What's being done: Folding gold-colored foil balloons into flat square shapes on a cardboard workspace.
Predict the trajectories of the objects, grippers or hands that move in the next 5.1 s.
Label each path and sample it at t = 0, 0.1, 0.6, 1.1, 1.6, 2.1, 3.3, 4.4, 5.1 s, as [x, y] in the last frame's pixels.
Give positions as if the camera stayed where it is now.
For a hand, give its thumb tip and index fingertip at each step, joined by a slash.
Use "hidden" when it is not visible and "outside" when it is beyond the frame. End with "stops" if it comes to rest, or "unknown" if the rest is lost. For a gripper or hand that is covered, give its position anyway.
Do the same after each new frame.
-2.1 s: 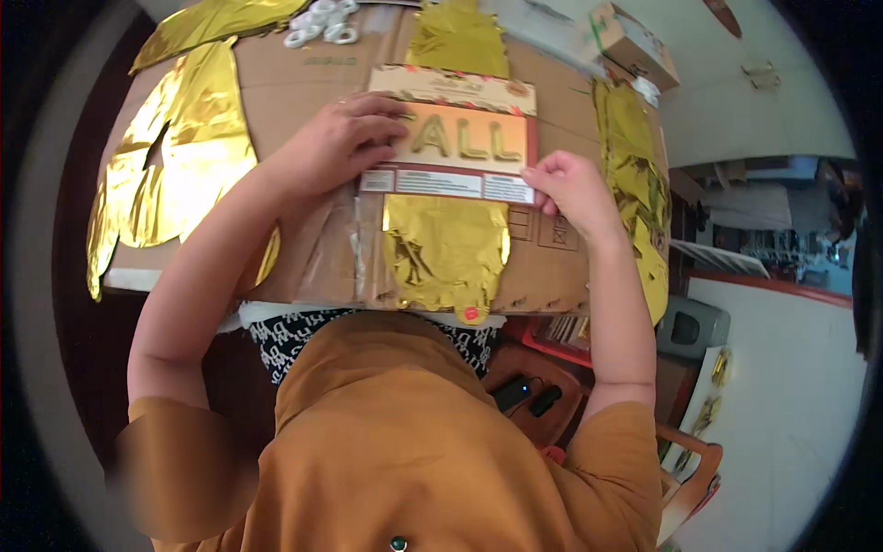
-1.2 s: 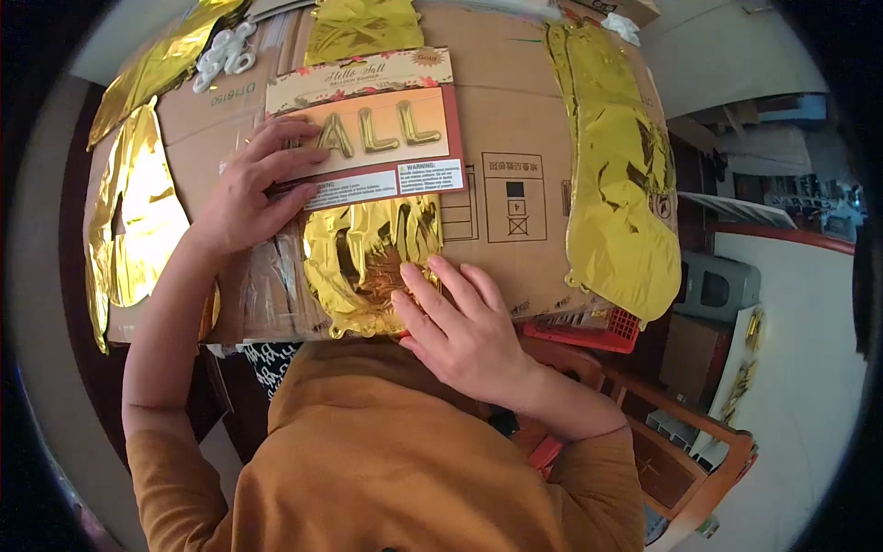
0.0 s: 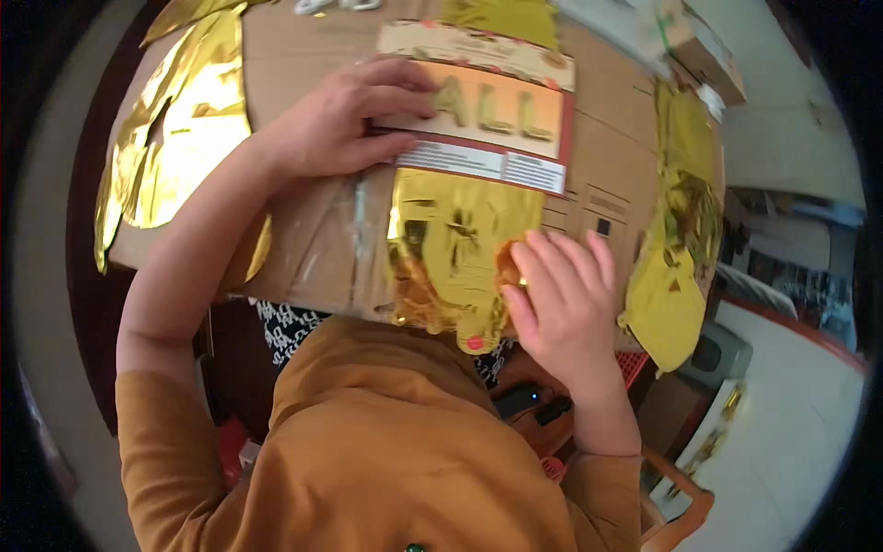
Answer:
printed FALL packaging card: [475, 108] [463, 108] [458, 130] [462, 136] [468, 136] [470, 126] [477, 95] [479, 93] [468, 81]
long gold foil balloon stack: [466, 193] [459, 194] [459, 210] [463, 221] [463, 221] [463, 221] [470, 191] [483, 188] [489, 189]
left hand: [394, 139]/[418, 107] [401, 143]/[425, 113] [404, 164]/[427, 134] [405, 178]/[428, 147] [394, 171]/[421, 139] [386, 159]/[412, 131] [397, 119]/[419, 98] [431, 112]/[445, 93] [428, 205]/[451, 172]
right hand: [508, 291]/[519, 247] [489, 286]/[492, 234] [438, 291]/[429, 242] [543, 229]/[540, 195] [556, 220]/[552, 193] [559, 201]/[550, 176] [492, 353]/[494, 303] [520, 330]/[512, 319] [526, 327]/[521, 317]

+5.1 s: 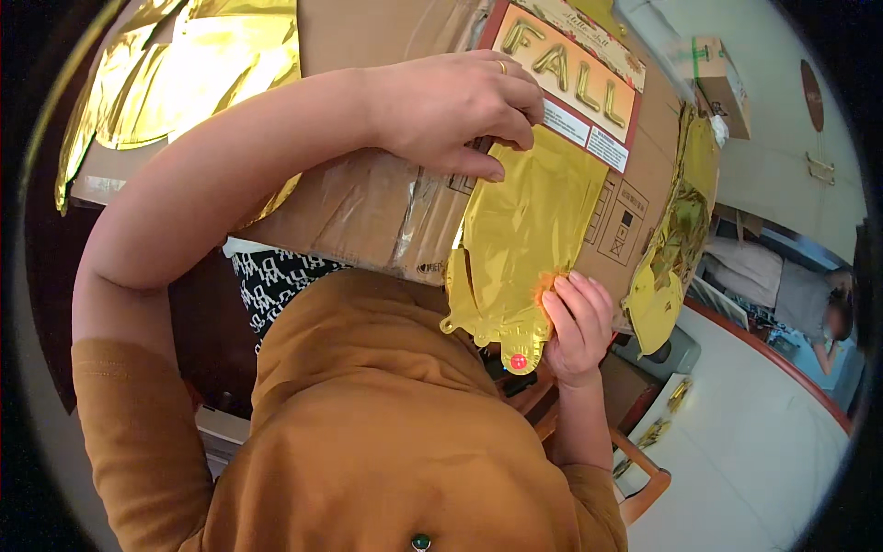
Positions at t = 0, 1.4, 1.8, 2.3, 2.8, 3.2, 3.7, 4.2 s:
left hand: [485, 167]/[519, 140] [450, 179]/[485, 141] [446, 189]/[484, 157] [396, 263]/[424, 237] [411, 251]/[440, 226] [415, 244]/[445, 215] [421, 241]/[458, 207] [423, 241]/[455, 209]
right hand: [546, 303]/[548, 293] [572, 234]/[579, 209] [571, 266]/[580, 245] [564, 330]/[569, 318] [574, 346]/[581, 326] [526, 346]/[517, 320] [497, 330]/[480, 310] [498, 326]/[481, 304]

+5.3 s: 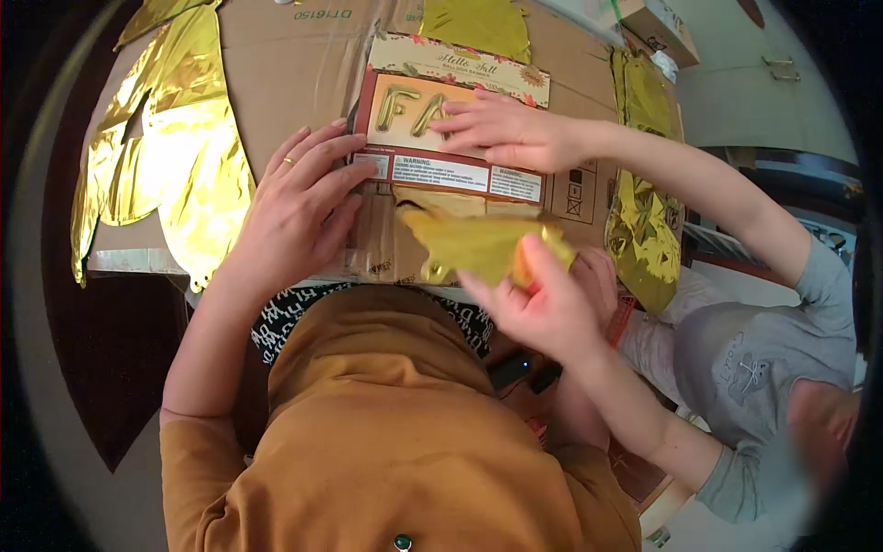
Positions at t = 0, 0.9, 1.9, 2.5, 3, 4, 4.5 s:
long gold foil balloon stack: [469, 215] [469, 215] [479, 132] [480, 131] [483, 125] [490, 123] [483, 113]
left hand: [351, 198]/[370, 163] [385, 215]/[409, 177] [400, 226]/[422, 190] [395, 227]/[418, 193] [395, 224]/[410, 179] [472, 188]/[492, 144] [493, 206]/[496, 137]
right hand: [492, 278]/[477, 253] [528, 249]/[537, 218] [477, 245]/[508, 193] [453, 257]/[495, 191] [462, 257]/[502, 193] [526, 109]/[535, 81] [534, 82]/[538, 76]

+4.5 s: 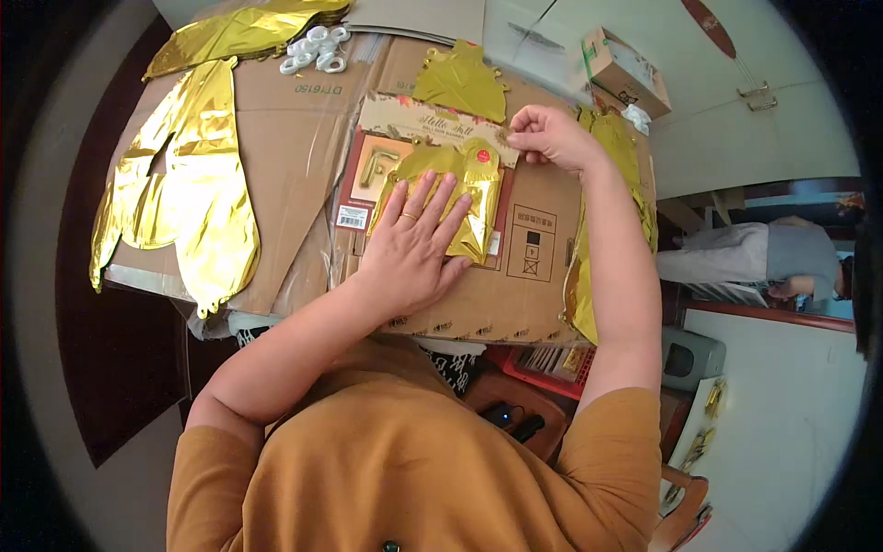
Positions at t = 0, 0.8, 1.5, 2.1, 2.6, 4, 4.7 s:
printed FALL packaging card: [429, 168] [499, 156] [444, 178] [442, 205] [449, 200] [443, 178] [443, 178]
long gold foil balloon stack: [441, 177] [435, 212] [456, 114] [456, 114] [456, 114] [472, 106] [458, 89]
left hand: [464, 259]/[465, 194] [445, 243]/[416, 174] [373, 221]/[379, 185] [383, 260]/[387, 213] [426, 234]/[430, 198] [431, 234]/[439, 200] [435, 237]/[443, 200]
right hand: [506, 138]/[511, 132] [597, 153]/[598, 146] [529, 146]/[531, 141] [520, 176]/[522, 172] [521, 164]/[525, 159] [469, 106]/[488, 98] [491, 109]/[490, 108]

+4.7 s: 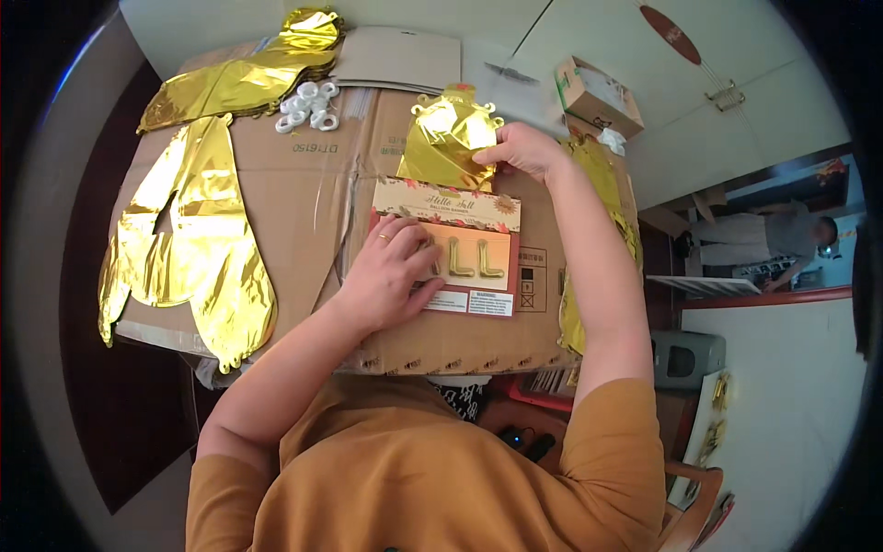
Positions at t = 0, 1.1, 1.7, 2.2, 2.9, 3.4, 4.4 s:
long gold foil balloon stack: [448, 155] [458, 152] [458, 159] [462, 166] [433, 227] [437, 239] [430, 257]
left hand: [435, 282]/[440, 248] [438, 281]/[443, 246] [417, 237]/[421, 214] [399, 187]/[400, 167] [381, 198]/[395, 180] [419, 257]/[442, 208] [393, 240]/[405, 232]
right hand: [476, 155]/[475, 153] [481, 192]/[486, 190] [480, 195]/[480, 185] [484, 197]/[486, 184] [493, 230]/[478, 205] [492, 243]/[480, 209] [468, 293]/[458, 244]

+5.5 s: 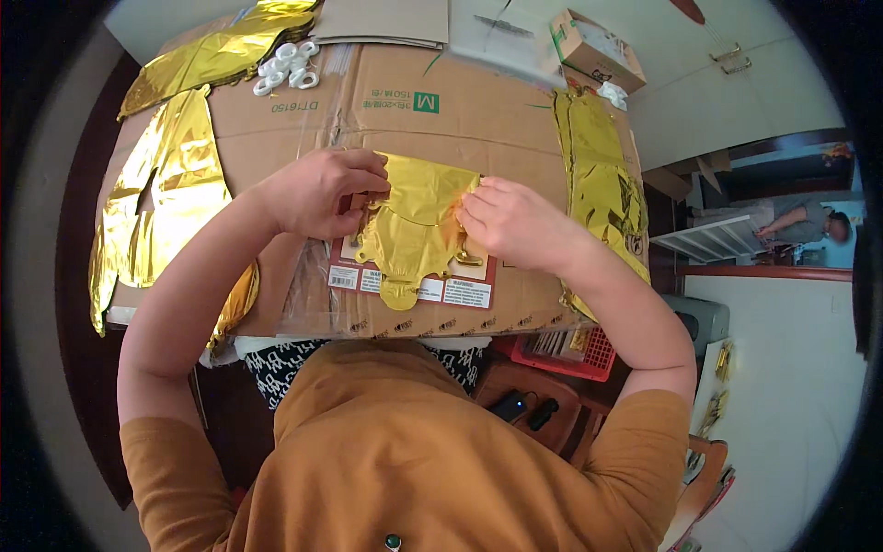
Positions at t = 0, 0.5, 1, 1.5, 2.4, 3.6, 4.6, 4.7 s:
long gold foil balloon stack: [419, 213] [415, 208] [414, 211] [424, 160] [418, 187] [413, 187] [434, 151] [435, 150]
left hand: [350, 214]/[379, 192] [354, 209]/[382, 188] [354, 207]/[380, 188] [378, 190]/[361, 181] [375, 159]/[390, 155] [370, 163]/[390, 144] [402, 150]/[394, 141] [404, 146]/[395, 140]
right hand: [483, 228]/[473, 214] [474, 238]/[463, 215] [474, 219]/[458, 208] [466, 190]/[467, 171] [489, 188]/[460, 178] [457, 177]/[456, 172] [487, 297]/[471, 269] [489, 298]/[476, 276]

